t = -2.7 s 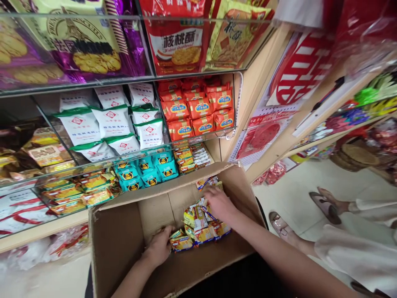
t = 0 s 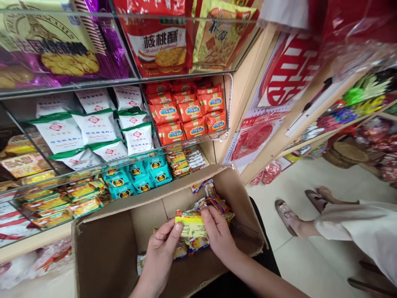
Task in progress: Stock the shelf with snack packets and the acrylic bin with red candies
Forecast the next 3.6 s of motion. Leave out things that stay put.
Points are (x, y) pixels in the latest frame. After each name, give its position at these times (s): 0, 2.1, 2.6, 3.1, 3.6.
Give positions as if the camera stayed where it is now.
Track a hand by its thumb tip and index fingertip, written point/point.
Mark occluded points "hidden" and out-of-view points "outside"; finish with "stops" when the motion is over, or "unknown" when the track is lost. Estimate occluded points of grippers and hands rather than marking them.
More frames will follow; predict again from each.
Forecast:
left hand: (182, 224)/(187, 217) (117, 198)/(114, 207) (115, 198)/(114, 206) (115, 197)/(114, 203) (145, 236)/(156, 228)

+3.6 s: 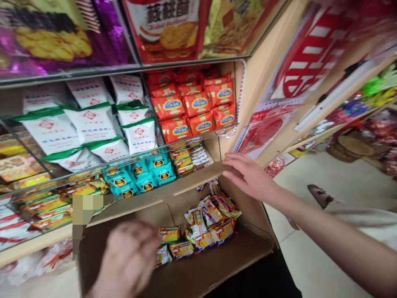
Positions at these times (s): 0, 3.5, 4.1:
left hand: (152, 240)/(164, 232) (116, 195)/(115, 201) (184, 254)/(188, 232)
right hand: (226, 173)/(222, 164) (195, 149)/(197, 148) (249, 207)/(242, 202)

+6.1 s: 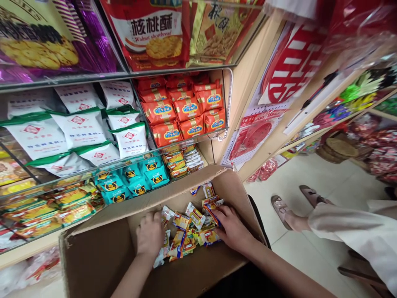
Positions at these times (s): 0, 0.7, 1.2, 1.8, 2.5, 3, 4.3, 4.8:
white and yellow snack packet: hidden hidden hidden hidden (195, 221) (191, 224) (193, 155) hidden
orange snack packet with green edges: hidden hidden (175, 208) hidden hidden hidden (163, 227) (163, 227)
left hand: (166, 221)/(164, 214) (193, 225)/(191, 218) (175, 207)/(174, 201) (169, 225)/(173, 217) (182, 233)/(179, 214) (182, 230)/(183, 219) (116, 203)/(121, 201) (115, 201)/(121, 200)
right hand: (219, 230)/(211, 212) (220, 229)/(210, 210) (221, 229)/(211, 211) (212, 208)/(206, 201) (202, 224)/(202, 221) (206, 227)/(203, 220) (199, 156)/(197, 155) unknown

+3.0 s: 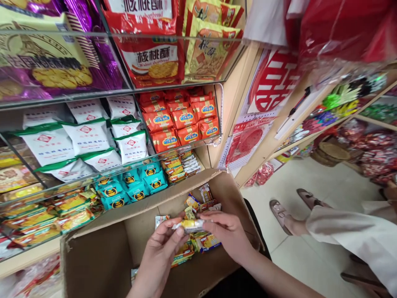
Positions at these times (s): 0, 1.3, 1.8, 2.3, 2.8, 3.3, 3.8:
white and yellow snack packet: (189, 224) (191, 160) hidden hidden hidden hidden hidden
white and yellow snack packet: hidden (213, 210) (213, 210) (213, 210) (209, 211) (204, 213) (182, 228)
left hand: (181, 229)/(182, 220) (118, 206)/(122, 204) (117, 204)/(122, 204) (119, 201)/(123, 202) (120, 203)/(123, 205) (131, 232)/(136, 218) (169, 235)/(168, 214)
right hand: (203, 226)/(200, 220) (197, 161)/(195, 160) unknown

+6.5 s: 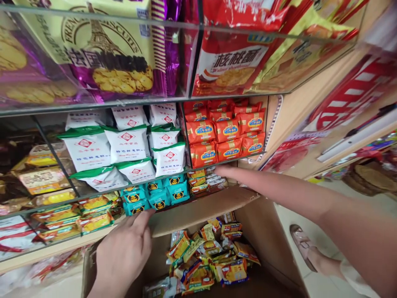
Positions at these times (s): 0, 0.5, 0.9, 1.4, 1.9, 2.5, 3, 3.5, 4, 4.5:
orange and blue snack packet: (234, 272) (234, 272) (234, 272) (230, 272) (225, 273) (235, 233) stops
orange snack packet with green edges: (180, 247) (180, 247) (180, 247) (180, 247) (180, 247) (180, 247) (182, 248) (223, 288) (290, 206) (299, 195)
left hand: (142, 221)/(151, 212) (146, 220)/(150, 213) (144, 221)/(150, 211) outside/(212, 272) (219, 265)/(214, 248) (188, 275)/(189, 247) (186, 258)/(182, 248) outside/(216, 277) (158, 237)/(151, 221) (158, 237)/(149, 224)

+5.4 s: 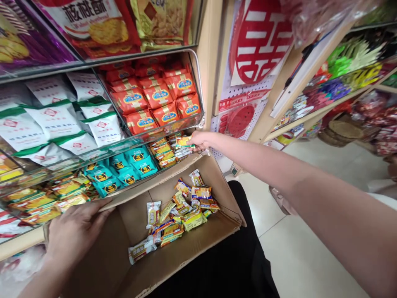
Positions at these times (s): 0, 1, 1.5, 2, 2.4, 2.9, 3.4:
white snack packet with gold label: (153, 214) (153, 214) (153, 214) (153, 214) (153, 214) (148, 215) (138, 226)
left hand: (106, 208)/(106, 201) (102, 209)/(106, 196) (102, 206)/(107, 196) (103, 205)/(107, 199) (105, 207)/(107, 201) (105, 239)/(105, 221) (133, 230)/(141, 222)

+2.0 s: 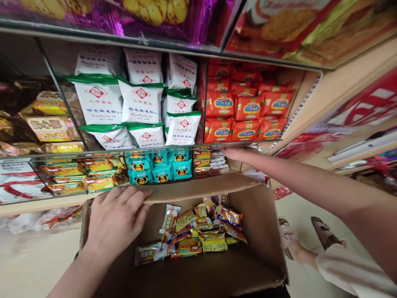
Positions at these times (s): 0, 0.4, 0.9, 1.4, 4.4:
white snack packet with gold label: (170, 219) (170, 219) (170, 217) (190, 247) hidden
left hand: (147, 202)/(150, 193) (150, 206)/(150, 196) (151, 249)/(158, 229) (195, 257)/(193, 242) unknown

